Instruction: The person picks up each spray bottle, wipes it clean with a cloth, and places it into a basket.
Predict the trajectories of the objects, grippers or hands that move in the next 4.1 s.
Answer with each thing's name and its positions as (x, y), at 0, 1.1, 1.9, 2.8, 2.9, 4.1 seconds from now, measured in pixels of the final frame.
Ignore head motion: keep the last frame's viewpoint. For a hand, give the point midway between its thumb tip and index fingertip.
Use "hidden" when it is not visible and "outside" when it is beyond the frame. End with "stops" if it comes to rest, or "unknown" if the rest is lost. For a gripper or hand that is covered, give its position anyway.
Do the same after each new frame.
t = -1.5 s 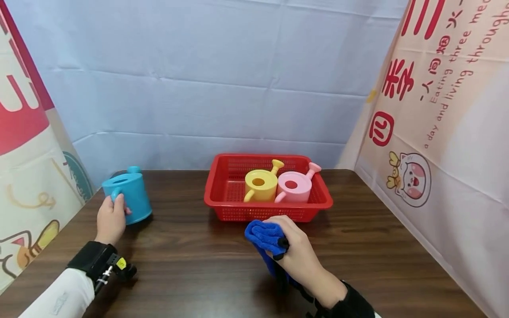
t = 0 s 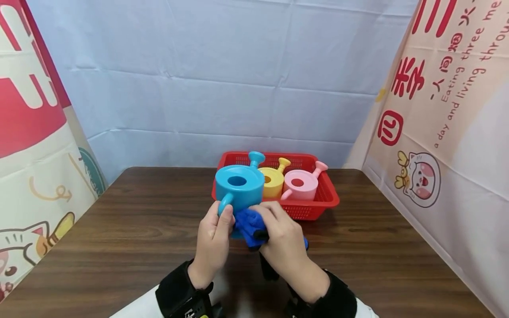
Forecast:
blue watering can: (239, 193) (235, 197) (233, 195) (235, 201) (236, 203) (228, 206)
blue cleaning cloth: (251, 227) (248, 250) (248, 242) (244, 244) (245, 247) (248, 244)
left hand: (237, 215) (225, 208) (224, 213) (221, 211) (220, 210) (207, 206)
right hand: (256, 222) (255, 245) (249, 237) stops

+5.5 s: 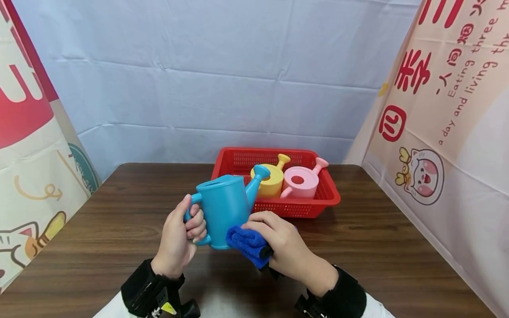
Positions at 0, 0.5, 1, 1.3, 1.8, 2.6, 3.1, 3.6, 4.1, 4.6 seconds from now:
blue watering can: (225, 210) (228, 214) (234, 227) (227, 219) (220, 211) (231, 225) (214, 206) (218, 212) (231, 229) (230, 227)
blue cleaning cloth: (249, 244) (254, 235) (266, 215) (258, 230) (257, 237) (269, 218) (260, 231) (262, 229) (273, 221) (272, 220)
left hand: (197, 207) (201, 213) (209, 221) (194, 214) (186, 213) (199, 222) (178, 213) (183, 218) (197, 228) (193, 227)
right hand: (251, 240) (257, 229) (266, 209) (259, 223) (257, 229) (270, 209) (261, 220) (262, 220) (273, 209) (274, 210)

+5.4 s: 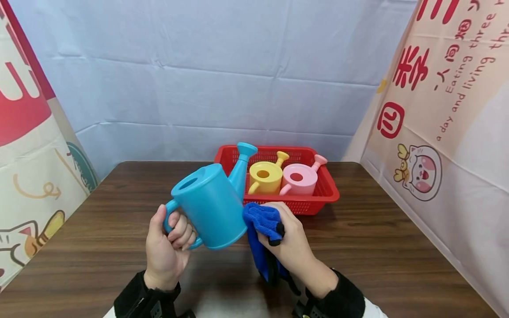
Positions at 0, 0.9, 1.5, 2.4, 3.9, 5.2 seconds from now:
blue watering can: (212, 206) (214, 208) (220, 218) (218, 216) (216, 222) (215, 227)
blue cleaning cloth: (262, 227) (255, 233) (271, 209) (261, 213) (250, 224) (243, 250)
left hand: (173, 219) (216, 243) (222, 258) (229, 255) (230, 259) (226, 261)
right hand: (262, 219) (255, 224) (272, 206) (262, 211) (251, 219) (239, 241)

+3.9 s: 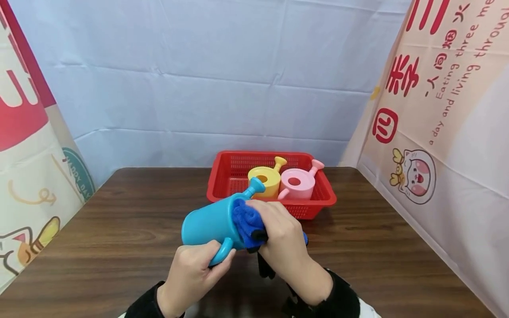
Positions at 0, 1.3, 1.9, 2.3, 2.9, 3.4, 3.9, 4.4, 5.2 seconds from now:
blue watering can: (216, 223) (215, 229) (222, 233) (219, 237) (219, 236) (250, 276) (219, 234) (220, 234) (250, 273)
blue cleaning cloth: (250, 225) (243, 251) (267, 214) (257, 253) (239, 263) (226, 252) (243, 262) (247, 264) (226, 247)
left hand: (230, 261) (226, 263) (230, 271) (221, 278) (236, 289) (242, 297) (229, 282) (231, 280) (238, 294)
right hand: (251, 220) (239, 242) (269, 212) (252, 248) (233, 255) (221, 243) (242, 259) (243, 261) (223, 244)

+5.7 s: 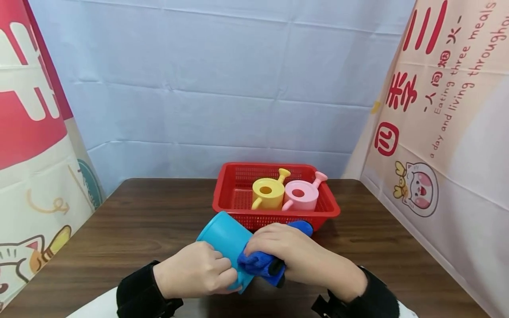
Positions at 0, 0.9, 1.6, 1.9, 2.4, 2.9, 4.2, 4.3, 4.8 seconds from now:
blue watering can: (227, 244) (249, 273) (227, 246) (231, 254) (243, 265) (223, 250) (228, 251) (225, 247) (229, 252)
blue cleaning cloth: (263, 266) (242, 245) (269, 262) (259, 253) (249, 239) (270, 256) (263, 234) stops
left hand: (235, 287) (245, 309) (230, 292) (234, 297) (239, 308) (224, 296) (228, 296) (227, 292) (229, 296)
right hand: (259, 266) (245, 242) (268, 264) (259, 253) (250, 241) (267, 257) (263, 237) (265, 237) (263, 232)

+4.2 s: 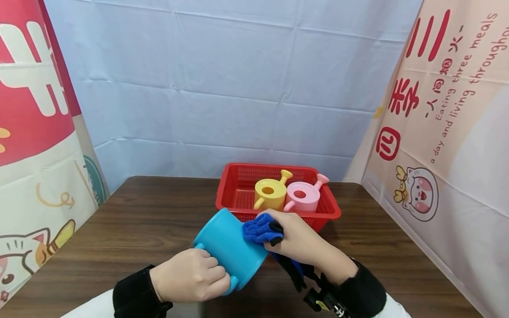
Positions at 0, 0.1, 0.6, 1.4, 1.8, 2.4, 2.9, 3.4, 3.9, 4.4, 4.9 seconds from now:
blue watering can: (231, 247) (228, 244) (231, 248) (249, 266) (236, 255) (225, 237) (223, 232) (227, 234) (225, 237) (216, 228) (226, 239)
blue cleaning cloth: (265, 232) (268, 232) (267, 229) (265, 224) (264, 226) (272, 208) (259, 228) (263, 221) (270, 212) (263, 239) (277, 214)
left hand: (230, 291) (229, 288) (231, 292) (244, 314) (234, 299) (195, 228) (193, 225) (196, 227) (193, 230) (182, 229) (193, 238)
right hand: (265, 234) (267, 235) (265, 230) (263, 223) (263, 226) (274, 204) (263, 223) (266, 218) (272, 209) (264, 230) (281, 204)

